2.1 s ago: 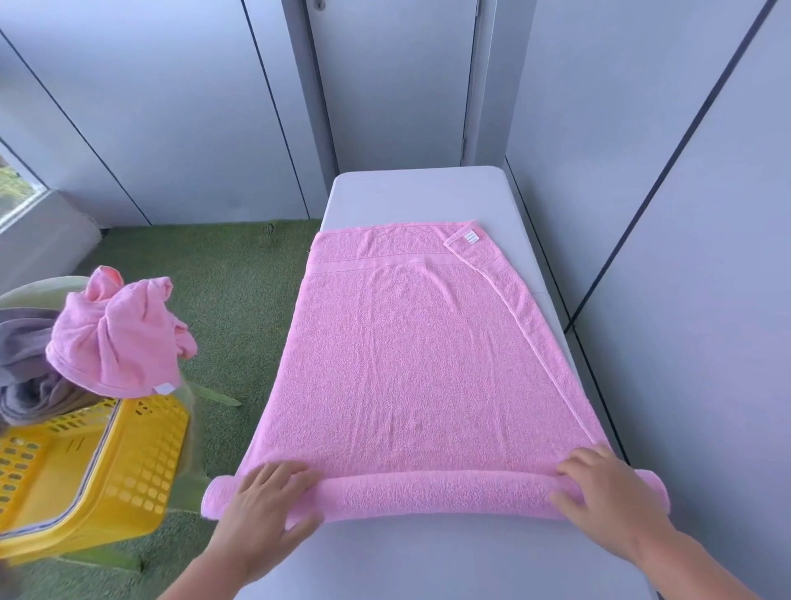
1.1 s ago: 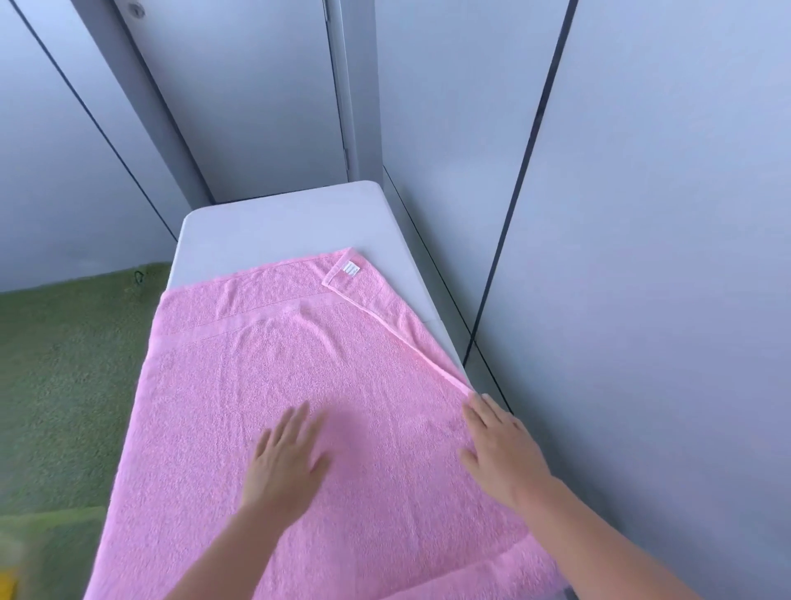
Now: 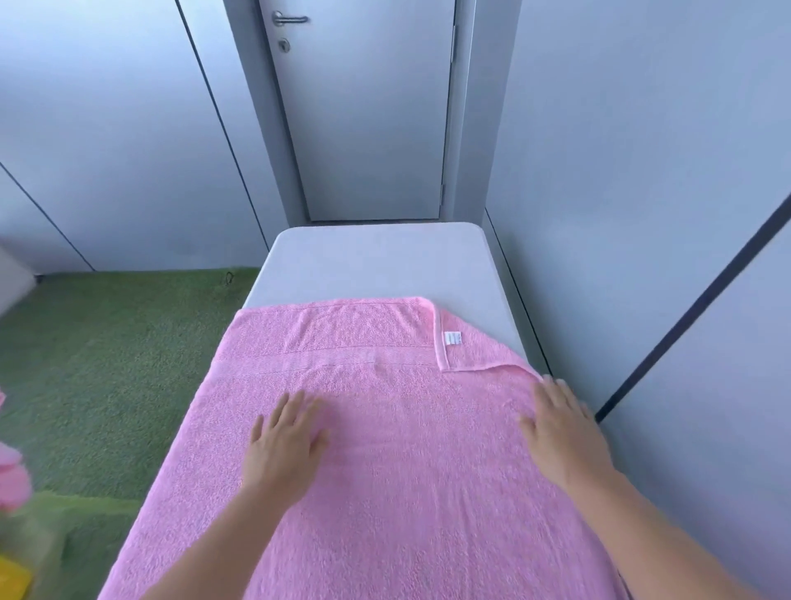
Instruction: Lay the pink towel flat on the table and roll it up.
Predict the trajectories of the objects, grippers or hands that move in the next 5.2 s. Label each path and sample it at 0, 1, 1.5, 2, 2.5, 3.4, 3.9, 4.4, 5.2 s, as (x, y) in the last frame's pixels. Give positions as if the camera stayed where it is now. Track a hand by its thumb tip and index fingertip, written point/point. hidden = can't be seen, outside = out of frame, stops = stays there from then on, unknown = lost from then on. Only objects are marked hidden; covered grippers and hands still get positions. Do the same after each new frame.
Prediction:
pink towel: (383, 464) (367, 458) (366, 450) (360, 474) (363, 575) outside outside outside outside
left hand: (322, 428)/(317, 393) (346, 435)/(356, 403) (346, 404)/(345, 368) (258, 454)/(252, 421) (178, 599)/(189, 537) outside outside outside outside
right hand: (522, 411)/(536, 382) (436, 400)/(448, 365) (416, 392)/(425, 357) (457, 446)/(469, 411) (538, 578)/(527, 525) outside outside outside outside

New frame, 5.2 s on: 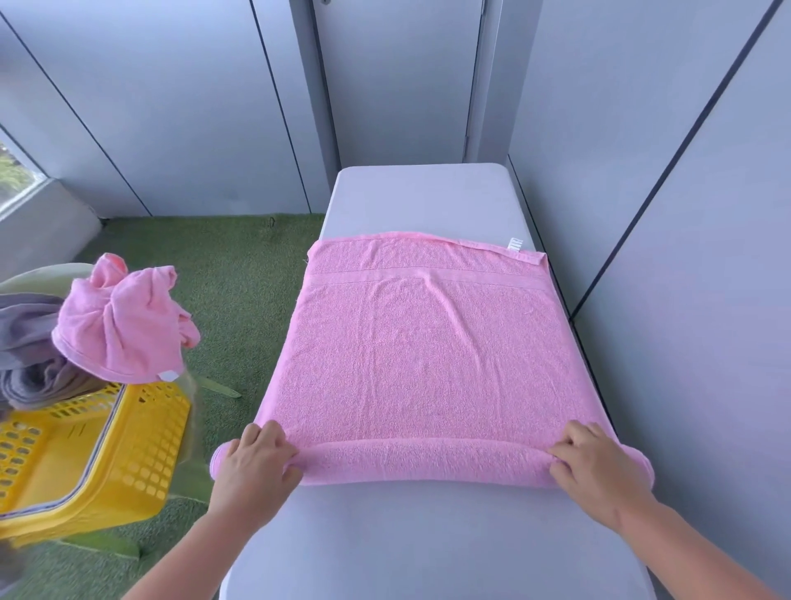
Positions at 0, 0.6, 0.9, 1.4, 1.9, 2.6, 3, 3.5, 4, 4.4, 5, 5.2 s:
pink towel: (430, 374) (430, 371) (430, 371) (431, 371) (429, 374) (428, 383) (431, 384) (432, 382) (431, 394) (433, 389) (433, 398) (434, 395)
left hand: (292, 469)/(291, 469) (301, 475)/(304, 463) (297, 452)/(309, 437) (301, 460)/(308, 453) (299, 460)/(306, 445) (295, 454)/(303, 444) (302, 474)/(298, 461) (308, 474)/(308, 439) (302, 454)/(304, 449) (305, 477)/(309, 439) (310, 443)/(314, 432) (313, 482)/(318, 440)
right hand: (560, 465)/(557, 476) (552, 465)/(547, 463) (554, 445)/(533, 433) (546, 454)/(544, 453) (557, 469)/(530, 443) (550, 445)/(536, 439) (543, 459)/(554, 465) (550, 466)/(531, 434) (547, 446)/(545, 452) (555, 484)/(539, 447) (556, 449)/(537, 433) (560, 488)/(543, 456)

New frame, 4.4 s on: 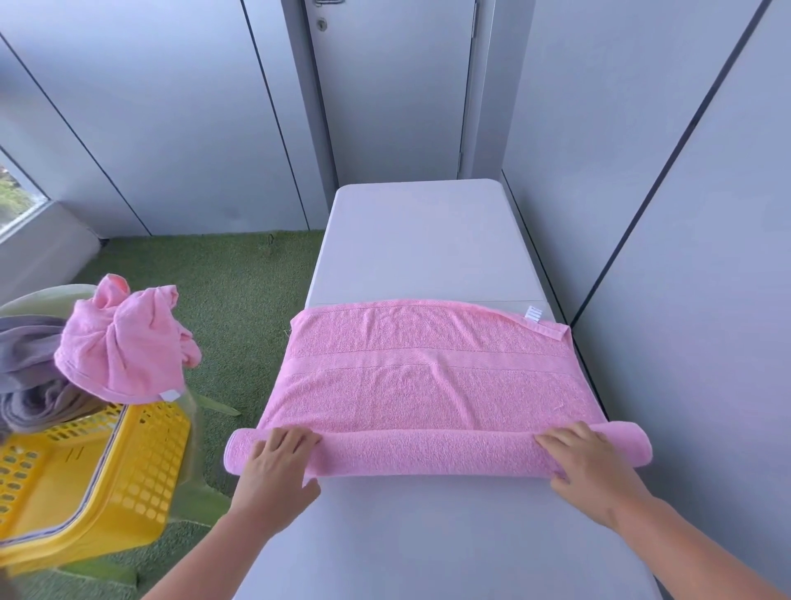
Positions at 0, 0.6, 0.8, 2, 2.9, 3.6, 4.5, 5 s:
pink towel: (436, 402) (437, 411) (437, 409) (440, 436) (441, 439) (442, 458) (442, 448) (409, 452)
left hand: (310, 495)/(313, 456) (314, 460)/(318, 449) (318, 501)/(322, 457) (332, 467)/(329, 469) (333, 472)/(333, 463) (327, 468)/(333, 462) (355, 475)/(345, 444) (512, 423)/(521, 408)
right hand: (562, 496)/(544, 459) (561, 460)/(541, 444) (567, 500)/(548, 468) (546, 466)/(552, 482) (538, 464)/(533, 459) (543, 471)/(558, 479) (543, 481)/(536, 447) (575, 425)/(580, 424)

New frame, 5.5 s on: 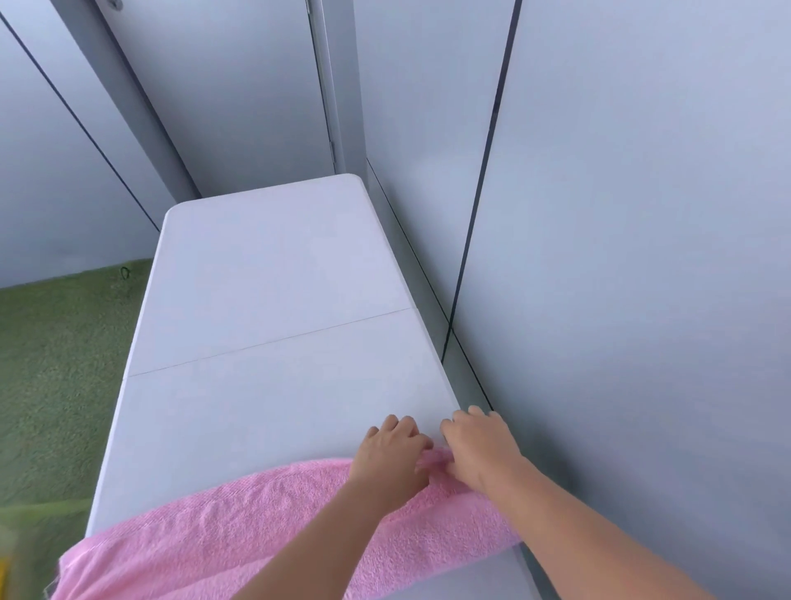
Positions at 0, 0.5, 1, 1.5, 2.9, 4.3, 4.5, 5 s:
pink towel: (290, 532) (295, 533) (294, 533) (301, 562) (294, 580) (299, 506) (302, 507) (297, 502)
left hand: (421, 460)/(428, 448) (414, 445)/(417, 442) (409, 456)/(417, 418) (250, 505)/(261, 467) outside (206, 575)/(193, 506) (299, 537)/(292, 487) outside/(108, 539)
right hand: (446, 445)/(452, 436) (463, 442)/(466, 444) (467, 450)/(446, 408) (464, 438)/(442, 411) (437, 591)/(414, 547) (390, 511)/(387, 445) (306, 529)/(307, 480) (433, 481)/(430, 434)

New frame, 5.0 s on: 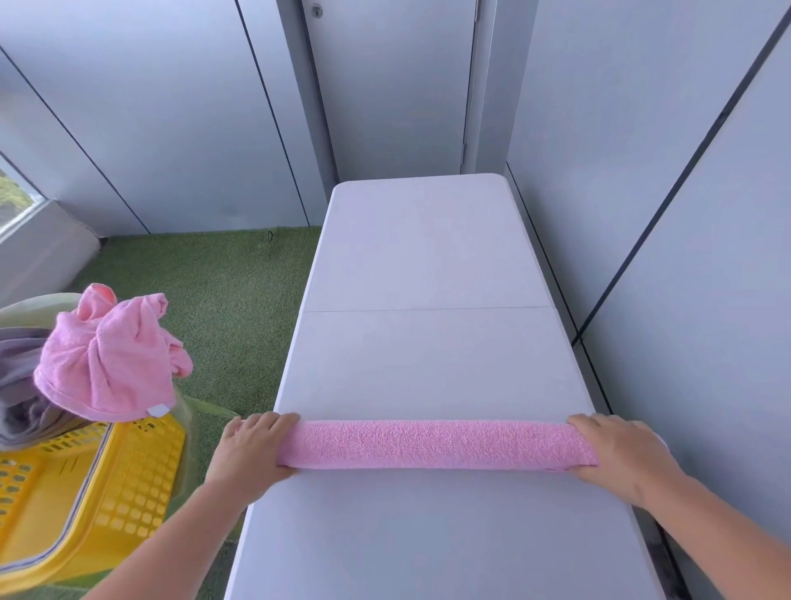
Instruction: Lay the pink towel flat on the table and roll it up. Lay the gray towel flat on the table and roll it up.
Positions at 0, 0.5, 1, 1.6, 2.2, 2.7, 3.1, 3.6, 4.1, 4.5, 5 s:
pink towel: (439, 444) (428, 366) (449, 428) (462, 458) (420, 437) (66, 591) outside outside outside outside (0, 470)
left hand: (299, 477)/(292, 426) (373, 416)/(347, 402) (426, 450)/(453, 452) (422, 500)/(426, 398) (369, 471)/(358, 376) (129, 580)/(91, 467) outside outside outside outside (80, 471)/(86, 475)
right hand: (568, 465)/(568, 423) (513, 419)/(537, 406) (438, 443)/(480, 393) (502, 499)/(485, 401) (477, 435)/(446, 361) (254, 491)/(212, 411) outside outside outside/(0, 434) outside/(56, 460) (89, 499)/(99, 501)

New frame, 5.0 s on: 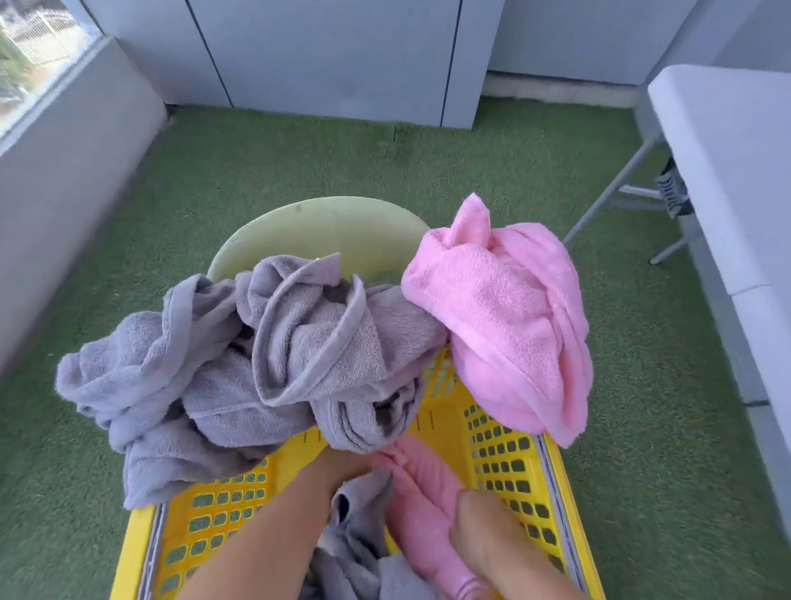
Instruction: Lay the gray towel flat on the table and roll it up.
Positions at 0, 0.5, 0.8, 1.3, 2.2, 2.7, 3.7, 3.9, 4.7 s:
pink towel: (426, 513) (447, 464) (440, 471) (448, 483) (448, 483) (448, 483) hidden hidden hidden
gray towel: (358, 550) (358, 550) (358, 550) (346, 518) (373, 547) outside hidden hidden outside
left hand: (385, 461)/(383, 463) (418, 457)/(406, 455) (401, 445)/(387, 450) (357, 537)/(301, 475) (382, 487)/(381, 501) outside/(420, 519) unknown
right hand: (462, 525)/(462, 522) (433, 519)/(438, 515) (434, 529)/(438, 529) (351, 560)/(376, 503) (377, 536)/(372, 510) outside/(410, 599) unknown

